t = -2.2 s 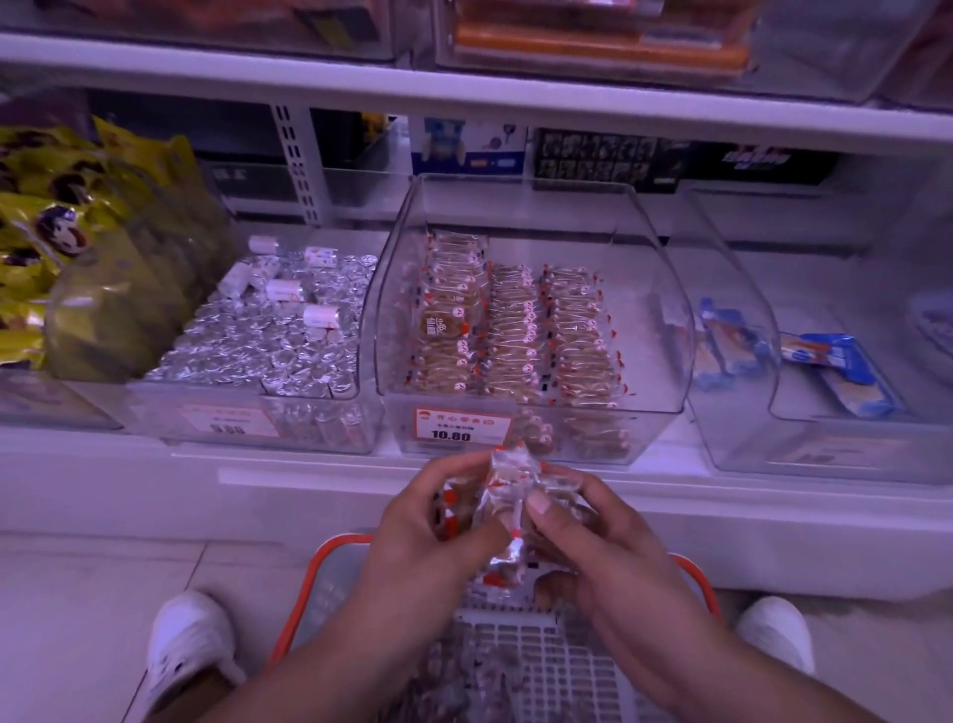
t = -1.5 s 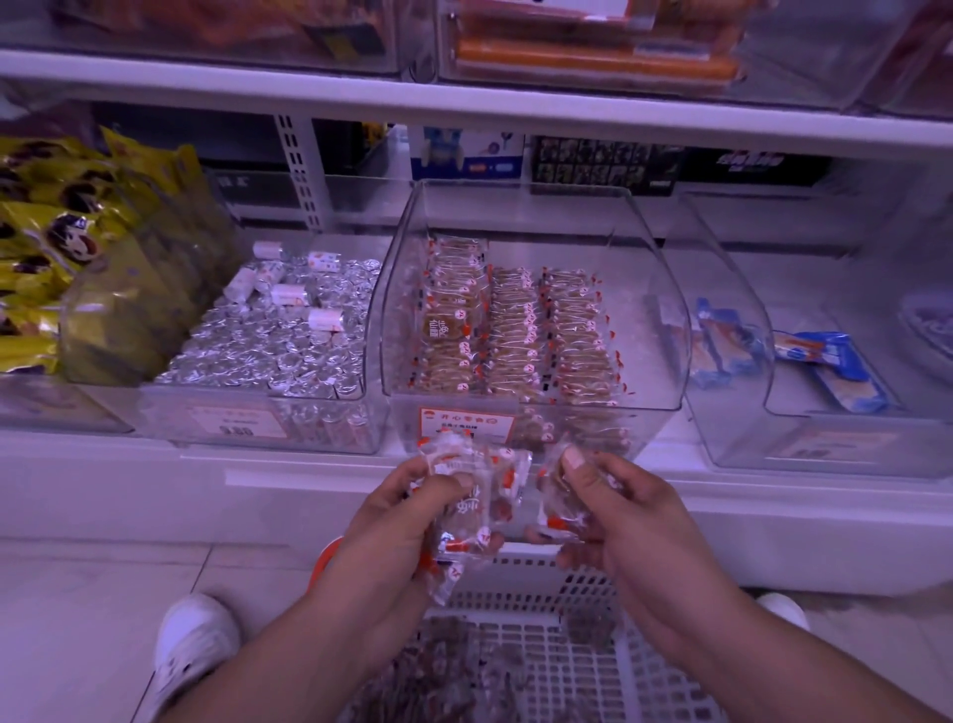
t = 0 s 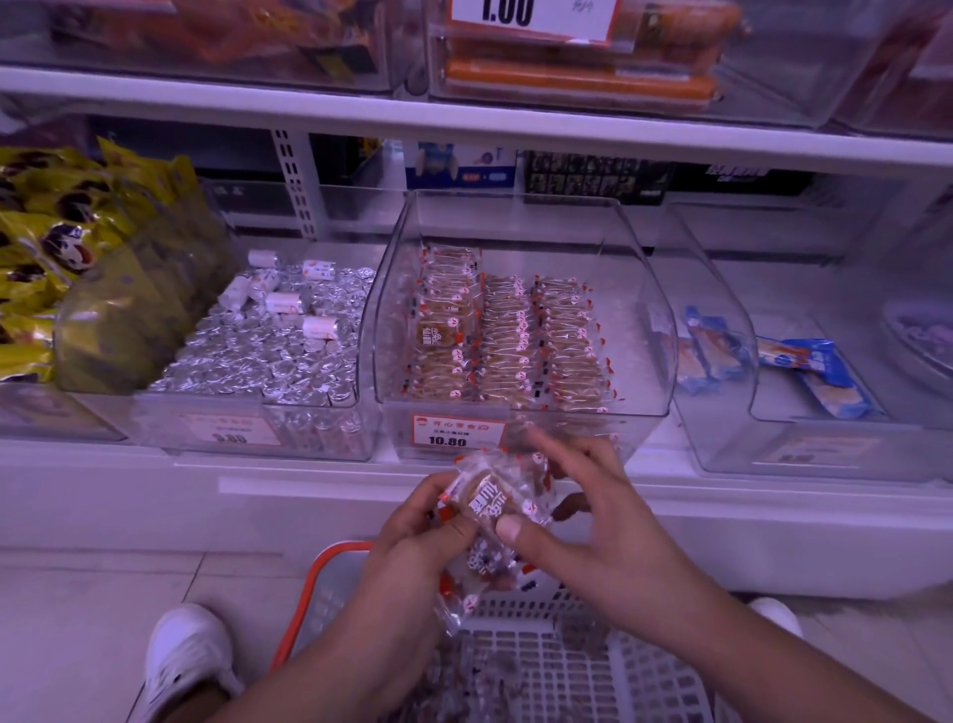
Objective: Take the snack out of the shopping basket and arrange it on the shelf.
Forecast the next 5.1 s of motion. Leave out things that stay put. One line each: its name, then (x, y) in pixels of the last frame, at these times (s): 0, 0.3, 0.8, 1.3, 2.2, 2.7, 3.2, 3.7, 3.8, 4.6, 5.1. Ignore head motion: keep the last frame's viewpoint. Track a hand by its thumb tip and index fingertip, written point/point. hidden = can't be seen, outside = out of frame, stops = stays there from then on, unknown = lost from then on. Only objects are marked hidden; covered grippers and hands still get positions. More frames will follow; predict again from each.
bunch of clear-wrapped brown snacks: (503, 499) (495, 510) (519, 508) (532, 497) (449, 332) hidden hidden hidden hidden hidden hidden
bunch of clear-wrapped brown snacks: (474, 564) (465, 567) (457, 557) (448, 560) (295, 419) (306, 418) (315, 425) (312, 420) (312, 423) (358, 434) (353, 416)
left hand: (494, 518)/(497, 478) (466, 517)/(488, 486) (487, 510)/(485, 504) (492, 521)/(488, 504) (291, 374)/(324, 368) (306, 376)/(332, 366) (314, 377)/(341, 367) (310, 373)/(334, 366) (313, 376)/(335, 371) (302, 384)/(344, 363) (258, 379)/(372, 366)
right hand: (505, 525)/(523, 426) (481, 548)/(495, 508) (515, 522)/(485, 502) (540, 502)/(476, 511) (457, 380)/(447, 308) (426, 372)/(456, 287) (426, 369)/(419, 295) (428, 362)/(427, 282) (421, 321)/(411, 245) (364, 434)/(359, 448) (361, 413)/(374, 380)

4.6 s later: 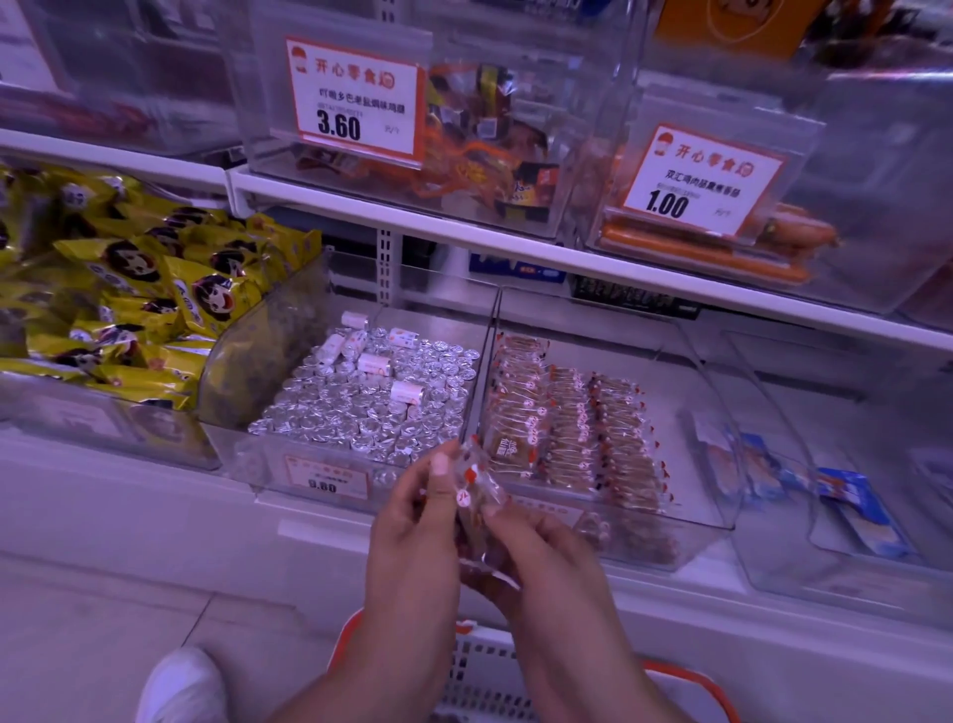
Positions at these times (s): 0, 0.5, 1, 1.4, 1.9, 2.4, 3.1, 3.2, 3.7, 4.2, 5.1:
bunch of clear-wrapped brown snacks: (476, 507) (485, 492) (505, 517) (479, 508) (464, 500) (517, 441) (519, 440) (520, 444) (512, 446) stops
left hand: (445, 456)/(471, 440) (443, 453)/(503, 449) (491, 466)/(490, 421) (450, 453)/(470, 443) (419, 459)/(459, 447) (433, 451)/(432, 393) (431, 441)/(439, 413) (433, 445)/(440, 416) (454, 462)/(458, 424) (447, 461)/(454, 422) (455, 461)/(459, 431)
right hand: (478, 507)/(468, 518) (493, 490)/(492, 459) (511, 484)/(472, 467) (489, 501)/(491, 460) (453, 502)/(433, 472) (518, 455)/(514, 400) (524, 478)/(520, 440) (528, 477)/(521, 439) (506, 471)/(511, 443) (505, 468)/(511, 394) (521, 480)/(525, 387)

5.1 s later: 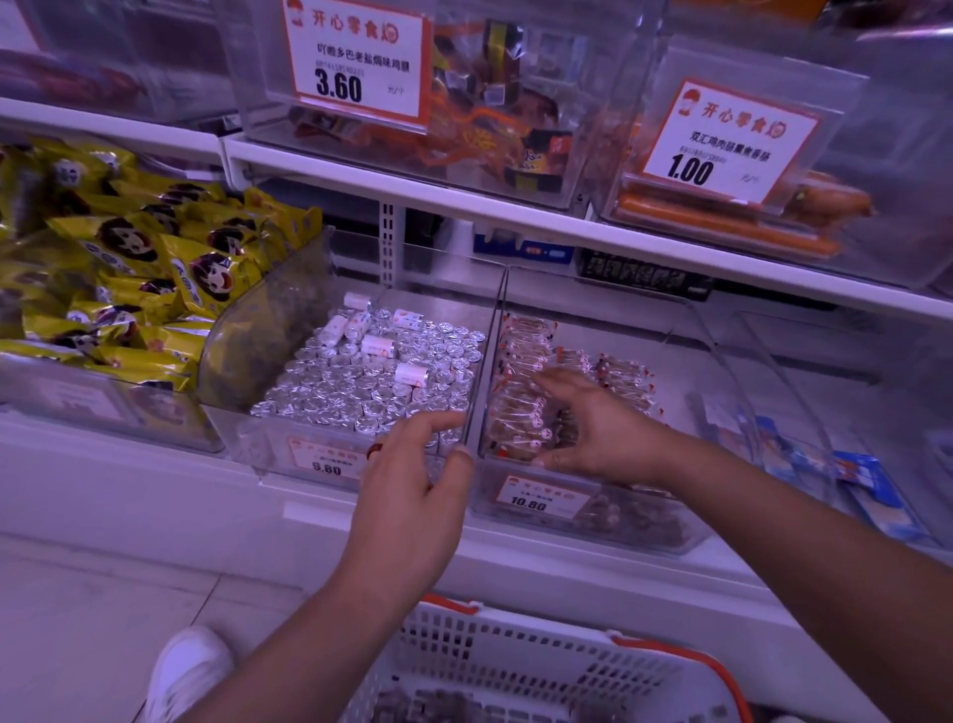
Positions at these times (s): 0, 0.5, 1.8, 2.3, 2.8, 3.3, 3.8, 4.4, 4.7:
bunch of clear-wrapped brown snacks: hidden hidden hidden outside (724, 722) (651, 620) (637, 613) (614, 600) (668, 486)
bunch of clear-wrapped brown snacks: hidden hidden hidden outside (536, 672) (566, 631) (543, 628) (530, 615) (488, 559)
left hand: (461, 442)/(466, 412) (456, 453)/(464, 418) outside outside (529, 648)/(533, 656) (591, 568)/(575, 578) (570, 587)/(550, 554) (549, 568)/(539, 544) (515, 501)/(502, 487)
right hand: (528, 462)/(533, 368) (517, 456)/(523, 376) outside outside (648, 659)/(604, 634) (599, 591)/(582, 585) (602, 582)/(569, 589) (585, 596)/(569, 583) (628, 509)/(617, 475)

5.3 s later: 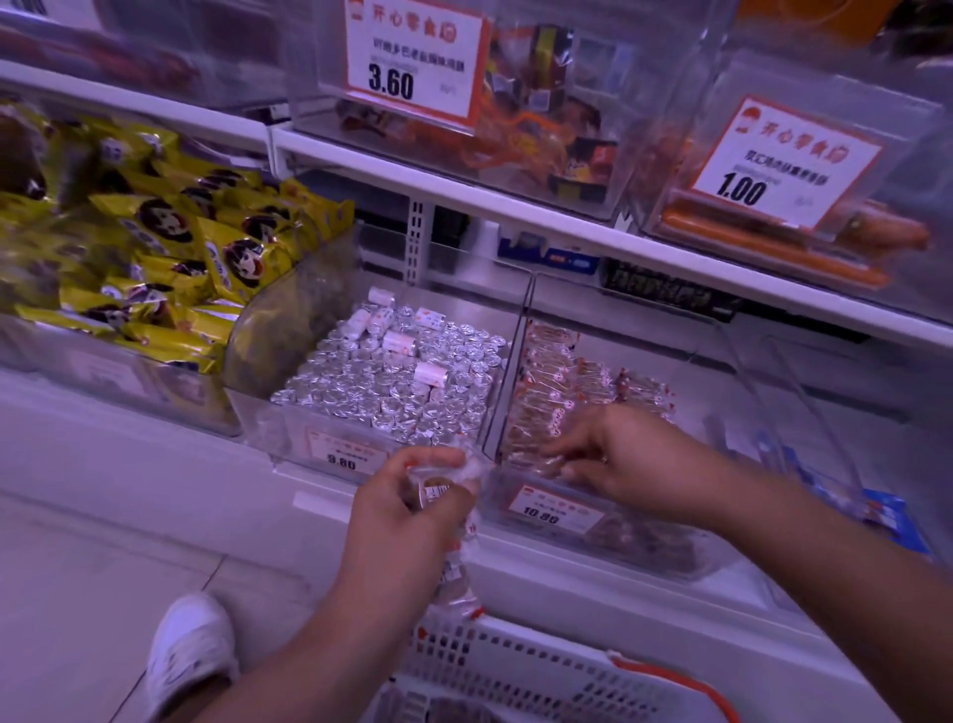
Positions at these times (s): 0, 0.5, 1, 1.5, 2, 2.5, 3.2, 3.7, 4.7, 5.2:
bunch of clear-wrapped brown snacks: (450, 534) (455, 527) (462, 528) (461, 526) (470, 515) (529, 473) (565, 467) (596, 366) stops
left hand: (474, 476)/(464, 460) (484, 471)/(471, 458) (489, 476)/(477, 462) (487, 470)/(473, 459) (483, 442)/(479, 426) (459, 450)/(456, 391) (592, 538)/(537, 403) (505, 434)/(520, 361) (506, 438)/(517, 354) (505, 443)/(519, 357)
right hand: (563, 473)/(538, 456) (541, 441)/(540, 425) (533, 466)/(531, 462) (604, 361)/(602, 379) (542, 467)/(541, 454) (574, 508)/(557, 499) (560, 467)/(541, 452) (601, 376)/(602, 366) (608, 365)/(615, 333) (550, 337)/(543, 353)

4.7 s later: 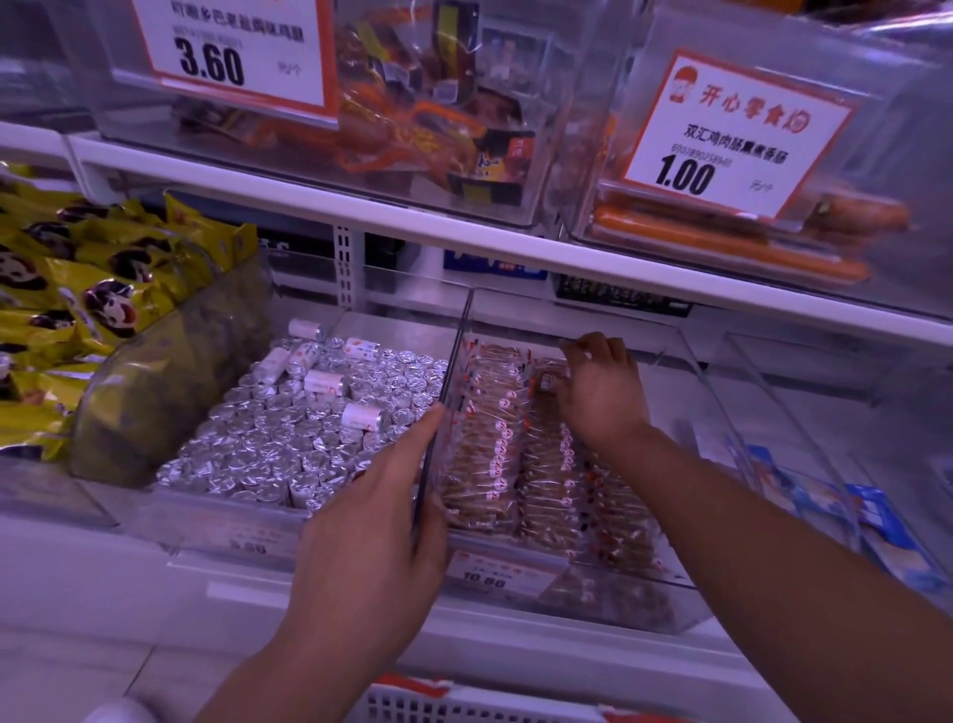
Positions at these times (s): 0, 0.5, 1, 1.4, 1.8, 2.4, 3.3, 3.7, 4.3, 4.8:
left hand: (444, 498)/(445, 395) (444, 502)/(449, 398) (468, 641)/(502, 582) outside outside outside outside outside outside (546, 690)/(535, 655)
right hand: (565, 382)/(570, 345) (496, 359)/(492, 375) (631, 590)/(602, 564) outside outside outside outside outside/(594, 711) (615, 663)/(590, 664) (587, 697)/outside

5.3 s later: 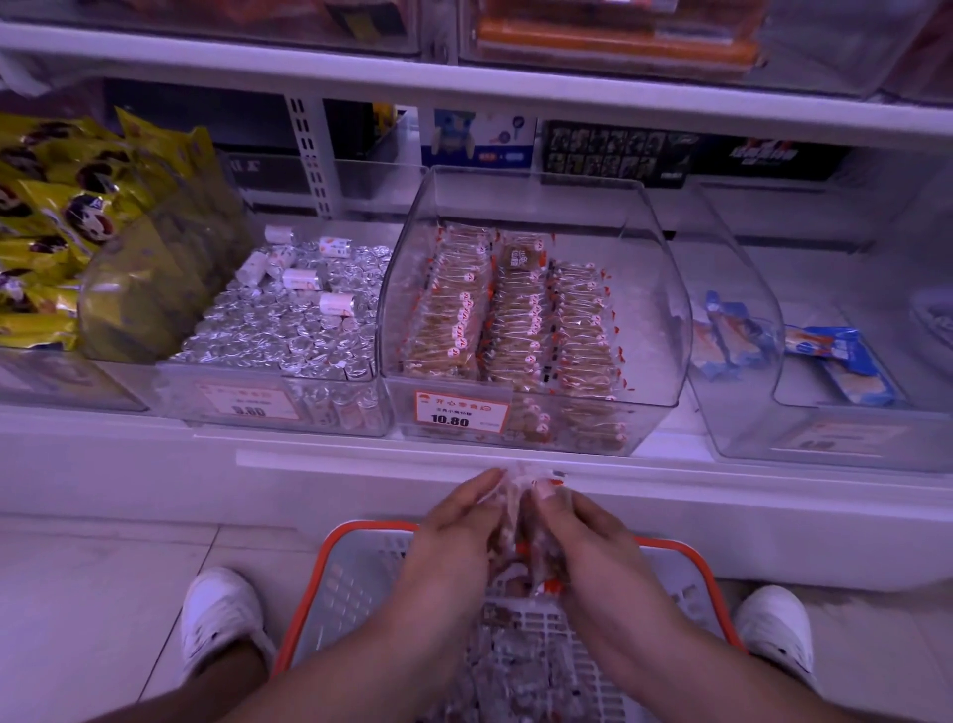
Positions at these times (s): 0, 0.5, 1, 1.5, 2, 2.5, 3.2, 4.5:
bunch of clear-wrapped brown snacks: (524, 529) (525, 513) (549, 485) (520, 491) (536, 229) (521, 264) (516, 265) hidden
left hand: (499, 493)/(514, 469) (494, 498)/(509, 487) (462, 452)/(518, 458) (513, 476)/(553, 471) (381, 304)/(372, 263) (394, 326)/(384, 262) (393, 331)/(387, 267) (470, 654)/(485, 621)
right hand: (538, 485)/(510, 493) (552, 474)/(524, 473) (549, 460)/(548, 436) (504, 535)/(564, 424) (514, 248)/(530, 209) (520, 282)/(537, 213) (507, 299)/(512, 234) outside/(582, 712)

